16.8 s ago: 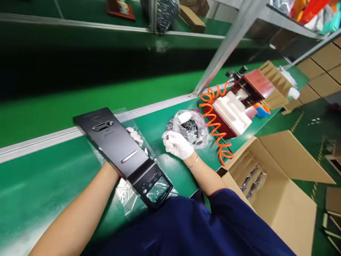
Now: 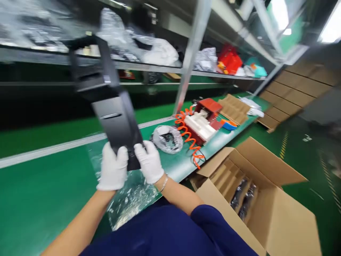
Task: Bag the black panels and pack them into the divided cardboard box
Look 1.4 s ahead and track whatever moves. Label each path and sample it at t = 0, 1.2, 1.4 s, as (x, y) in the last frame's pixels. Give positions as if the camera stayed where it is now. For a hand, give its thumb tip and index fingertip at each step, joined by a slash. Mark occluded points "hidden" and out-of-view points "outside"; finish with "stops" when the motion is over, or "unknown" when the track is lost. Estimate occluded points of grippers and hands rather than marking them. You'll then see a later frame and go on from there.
black plastic panel: (109, 108) (97, 109) (102, 105)
left hand: (122, 148)/(117, 144) (122, 155)/(107, 138) (129, 152)/(112, 139)
right hand: (132, 146)/(133, 148) (134, 147)/(136, 139) (129, 155)/(136, 139)

